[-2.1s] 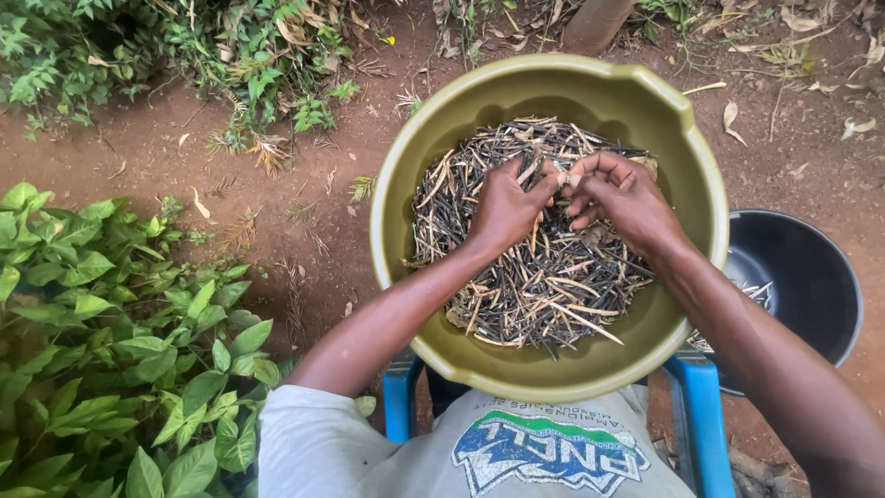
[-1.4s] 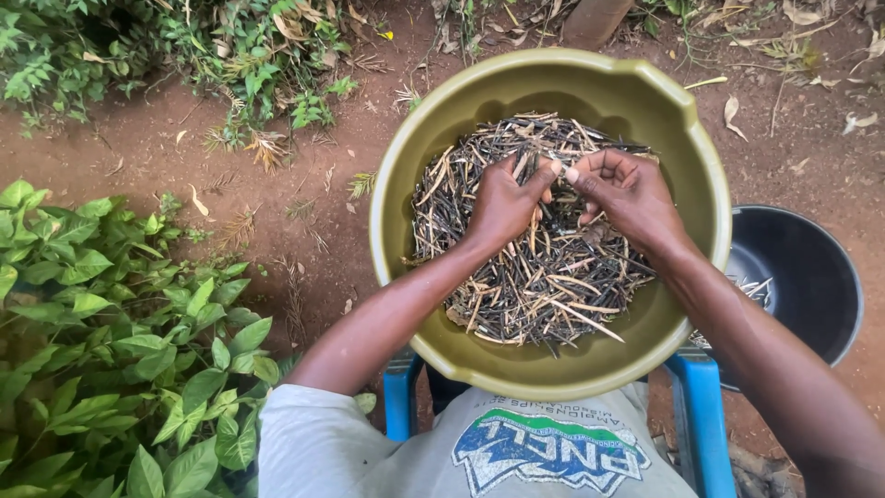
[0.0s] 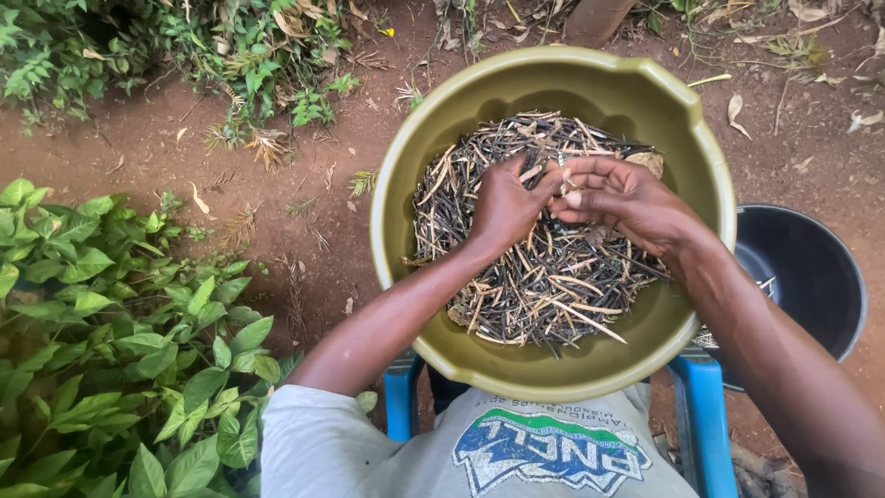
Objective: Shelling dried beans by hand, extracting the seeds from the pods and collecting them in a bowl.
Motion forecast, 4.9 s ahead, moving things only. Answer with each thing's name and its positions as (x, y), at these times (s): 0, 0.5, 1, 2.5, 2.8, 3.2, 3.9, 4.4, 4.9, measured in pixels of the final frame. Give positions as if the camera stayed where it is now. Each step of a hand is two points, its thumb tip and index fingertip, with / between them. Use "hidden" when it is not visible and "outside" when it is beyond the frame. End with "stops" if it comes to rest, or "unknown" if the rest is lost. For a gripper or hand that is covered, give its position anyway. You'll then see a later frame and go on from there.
bunch of dried bean pods: (534, 169) (554, 183) (516, 154) (526, 169) stops
left hand: (554, 188)/(547, 189) (573, 205)/(565, 196) (540, 147)/(532, 156) (545, 169)/(536, 168) (550, 181)/(543, 183) (549, 182)/(542, 187) (550, 171)/(531, 164) (555, 171)/(549, 171) (542, 174)/(536, 173)
right hand: (569, 202)/(558, 173) (592, 169)/(559, 179) (581, 182)/(559, 196) (563, 181)/(560, 173) (571, 183)/(564, 175) (572, 179)/(564, 172) (560, 200)/(556, 201) (562, 196)/(556, 198) (569, 199)/(562, 196)

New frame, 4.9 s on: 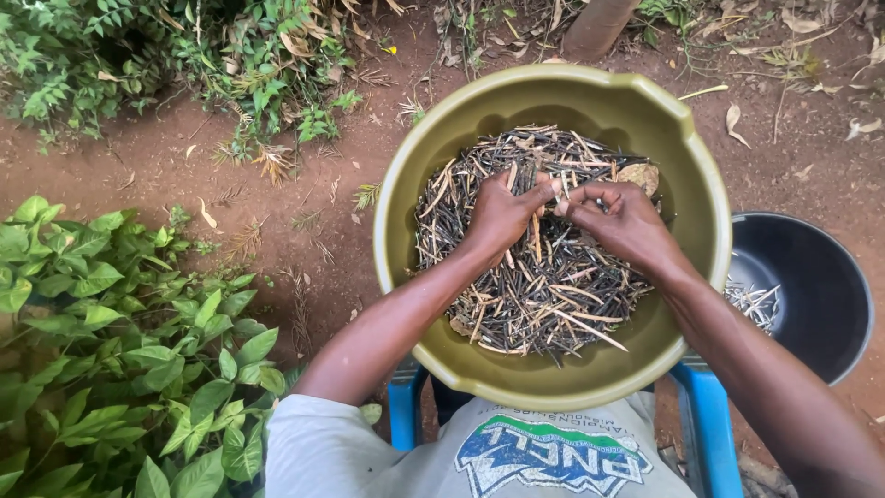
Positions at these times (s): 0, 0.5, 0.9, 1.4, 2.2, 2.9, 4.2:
left hand: (539, 186)/(533, 185) (545, 191)/(536, 198) (547, 202)/(541, 200) (540, 179)/(532, 179) (526, 173)/(526, 174) (538, 179)/(536, 183) (556, 188)/(550, 188)
right hand: (564, 211)/(557, 207) (557, 204)/(556, 202) (562, 211)/(553, 194) (566, 195)/(559, 181) (584, 192)/(573, 186) (551, 199)/(538, 199) (558, 207)/(555, 204)

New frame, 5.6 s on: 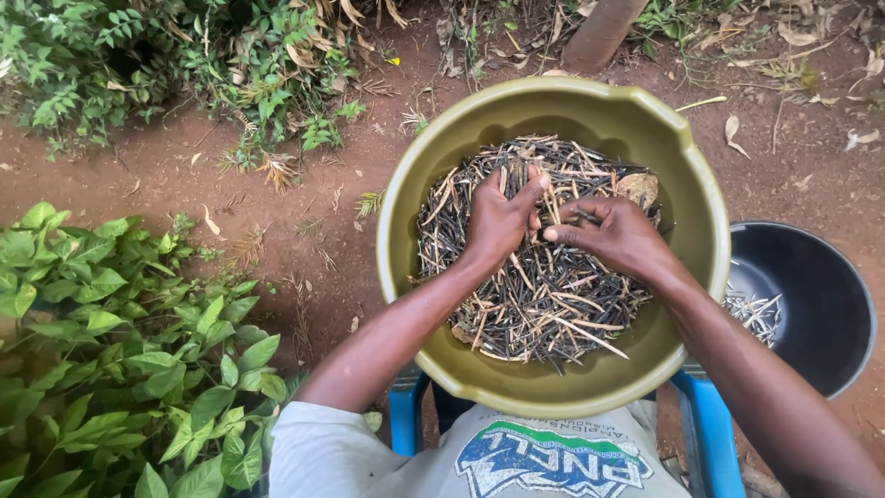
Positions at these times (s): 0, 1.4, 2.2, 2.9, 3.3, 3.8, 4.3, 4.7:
bunch of dried bean pods: (516, 183) (533, 187) (544, 201) (529, 195) (525, 190) (530, 193) (527, 193) (524, 191)
bunch of split bean husks: (586, 221) (589, 235) (621, 179) (598, 204) (596, 212) (605, 198) (603, 198) (600, 204)
left hand: (537, 186)/(529, 192) (564, 192)/(560, 196) (572, 211)/(561, 210) (550, 209)/(548, 205) (545, 201)/(539, 197) (551, 207)/(550, 207) (549, 199)/(547, 201) (548, 196)/(545, 192)
right hand: (546, 231)/(553, 227) (568, 208)/(564, 224) (575, 188)/(582, 185) (555, 222)/(562, 220) (560, 227)/(560, 225) (564, 208)/(563, 205) (560, 212)/(562, 208) (558, 221)/(559, 214)

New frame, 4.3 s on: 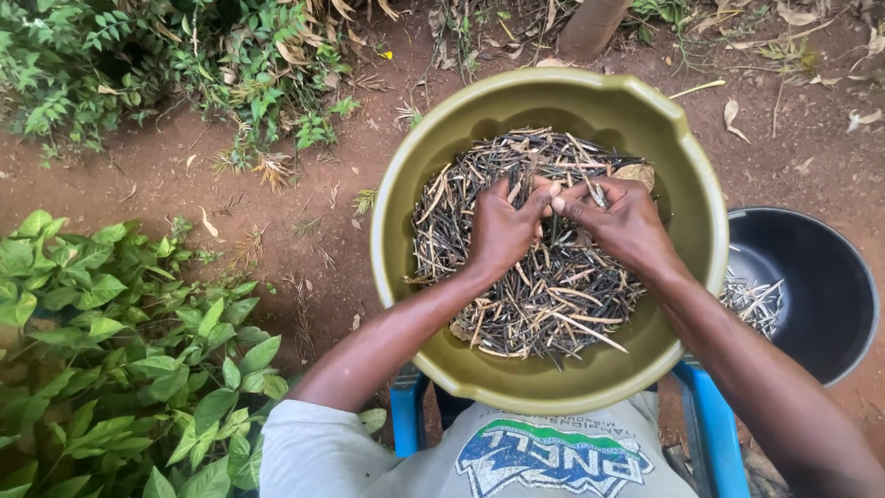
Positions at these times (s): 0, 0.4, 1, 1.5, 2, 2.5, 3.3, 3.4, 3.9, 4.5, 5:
bunch of dried bean pods: (521, 190) (518, 187) (526, 189) (531, 192) (514, 186) (516, 185) (516, 184) (511, 180) (522, 186) (525, 187) (541, 198)
bunch of split bean husks: (597, 194) (594, 200) (603, 188) (590, 198) (583, 203) (590, 198) (603, 190) (603, 191) (592, 200) (597, 207) (614, 179)
left hand: (544, 195)/(541, 196) (543, 192)/(540, 187) (548, 202)/(548, 202) (550, 205)/(548, 209) (540, 184)/(534, 189) (541, 190)/(531, 192) (540, 182)/(541, 179) (535, 180)/(532, 178) (550, 193)/(544, 196) (550, 194)/(549, 192) (567, 207)/(575, 196)
right hand: (554, 209)/(556, 205) (552, 218)/(553, 211) (555, 213)/(562, 206) (554, 231)/(565, 224) (557, 232)/(558, 226) (548, 221)/(554, 215) (558, 207)/(565, 204) (556, 207)/(566, 204) (556, 208)/(554, 211) (573, 193)/(575, 210) (570, 186)/(567, 167)

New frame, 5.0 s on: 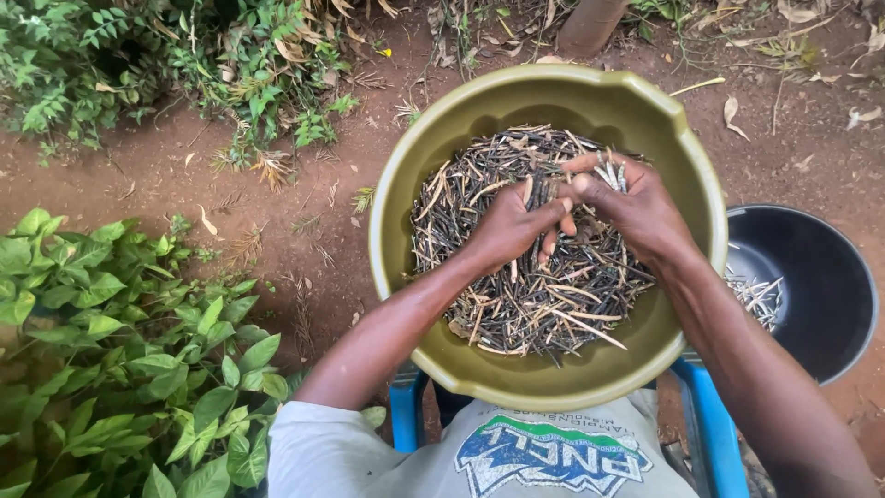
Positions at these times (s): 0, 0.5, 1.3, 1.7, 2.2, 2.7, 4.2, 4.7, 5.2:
bunch of dried bean pods: (539, 194) (549, 191) (539, 188) (518, 177) (515, 174) (519, 181) stops
bunch of split bean husks: (613, 174) (656, 156) (639, 162) (652, 151) (597, 189) (592, 191) (602, 188) (606, 189) (612, 181)
left hand: (566, 203)/(574, 192) (563, 204)/(567, 201) (556, 204)/(552, 200) (547, 178)/(539, 176) (541, 181)/(532, 182) (546, 189)/(539, 192) (546, 196)/(540, 203) stops
right hand: (569, 182)/(566, 162) (619, 153)/(619, 152) (596, 164)/(603, 159) (633, 138)/(601, 141) (559, 200)/(556, 192) (555, 213)/(553, 212) (555, 203)/(562, 197) (559, 209)/(565, 202) (554, 196)/(570, 198)

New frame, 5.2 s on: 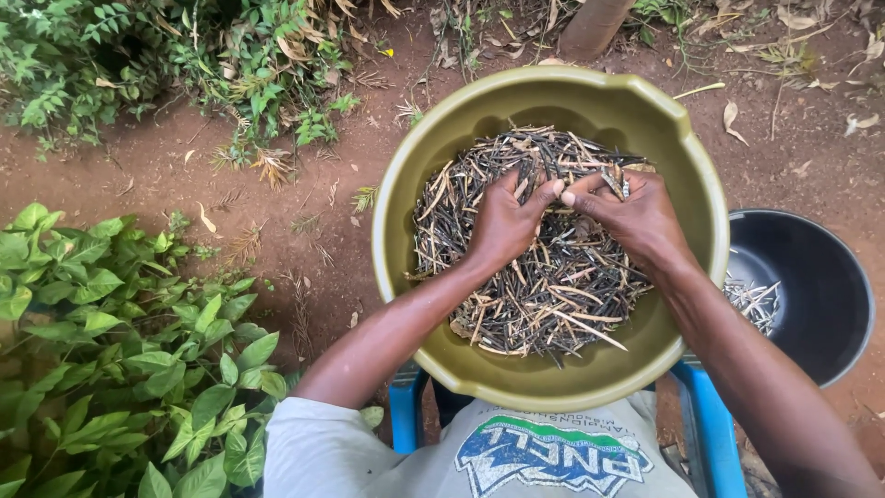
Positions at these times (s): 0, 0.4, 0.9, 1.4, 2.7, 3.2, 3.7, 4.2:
left hand: (553, 194)/(544, 203) (555, 191)/(516, 163) (554, 196)/(550, 192) (549, 189)/(544, 191) (559, 193)/(555, 185) (558, 190)/(538, 165) (556, 199)/(550, 204) (553, 198)/(547, 197)
right hand: (558, 197)/(574, 199) (564, 194)/(571, 201) (552, 210)/(567, 198) (559, 200)/(568, 183) (569, 187)/(581, 174) (569, 204)/(572, 195) (558, 218)/(567, 205) (563, 213)/(567, 205)

